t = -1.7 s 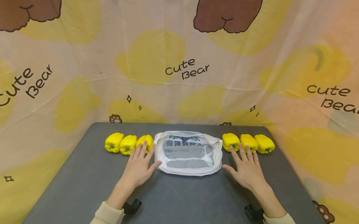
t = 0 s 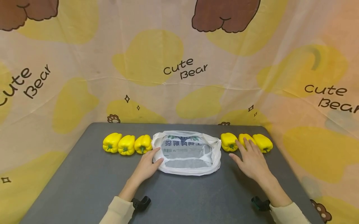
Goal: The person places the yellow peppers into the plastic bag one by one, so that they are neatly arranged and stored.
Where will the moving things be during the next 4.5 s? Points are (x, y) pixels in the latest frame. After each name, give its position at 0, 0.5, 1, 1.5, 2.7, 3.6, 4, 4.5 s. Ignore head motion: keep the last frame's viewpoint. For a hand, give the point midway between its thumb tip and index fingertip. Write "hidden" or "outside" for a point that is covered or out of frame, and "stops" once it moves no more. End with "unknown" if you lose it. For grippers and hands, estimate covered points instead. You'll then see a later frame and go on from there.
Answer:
yellow bell pepper: (263, 143) (263, 143) (263, 143) (263, 143) (263, 143) (263, 142) (265, 139) (254, 133)
right hand: (232, 148) (236, 146) (239, 143) (247, 138) (257, 134) (260, 137) (263, 134) (253, 128)

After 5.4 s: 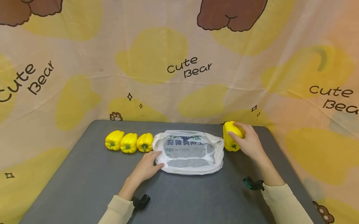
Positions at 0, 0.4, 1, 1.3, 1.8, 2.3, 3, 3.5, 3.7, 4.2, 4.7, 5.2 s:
yellow bell pepper: (232, 132) (221, 133) (203, 135) (194, 137) (183, 140) (177, 139) (172, 140) stops
right hand: (230, 128) (217, 129) (199, 132) (190, 134) (178, 136) (171, 134) (168, 136) (169, 136) (171, 137) (180, 134) (196, 128) (208, 126)

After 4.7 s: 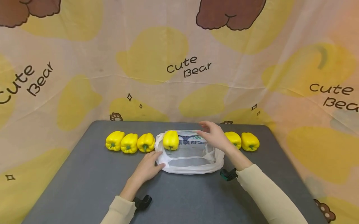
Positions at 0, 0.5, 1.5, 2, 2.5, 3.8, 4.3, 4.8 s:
yellow bell pepper: (250, 142) (250, 142) (250, 142) (250, 142) (250, 142) (252, 137) (250, 131) (241, 127)
right hand: (196, 128) (208, 125) (239, 125) (250, 126) (249, 133) (251, 132) (251, 126) (242, 123)

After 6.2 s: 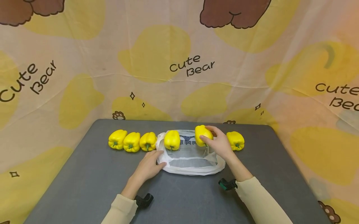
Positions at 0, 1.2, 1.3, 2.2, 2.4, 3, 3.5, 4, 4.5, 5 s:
yellow bell pepper: (204, 136) (189, 140) stops
right hand: (201, 132) (185, 135) (185, 135) (191, 134) (196, 134) (216, 129) (233, 127) (236, 132) stops

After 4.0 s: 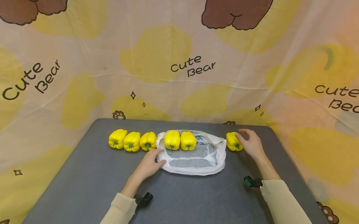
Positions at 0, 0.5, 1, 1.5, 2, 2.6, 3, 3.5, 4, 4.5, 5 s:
yellow bell pepper: (234, 141) (235, 141) (235, 140) (235, 134) (232, 129) (220, 130) (213, 133) (206, 139) stops
right hand: (236, 132) (235, 136) (235, 134) (236, 129) (233, 124) (222, 125) (213, 129) (206, 134) (204, 136) (204, 136) (210, 135)

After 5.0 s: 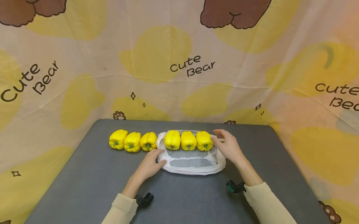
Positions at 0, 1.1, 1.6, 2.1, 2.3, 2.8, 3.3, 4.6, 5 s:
left hand: (163, 156) (163, 156) (163, 156) (163, 156) (163, 156) (159, 156) (149, 149) (117, 130) (117, 132)
right hand: (210, 135) (220, 146) (217, 149) stops

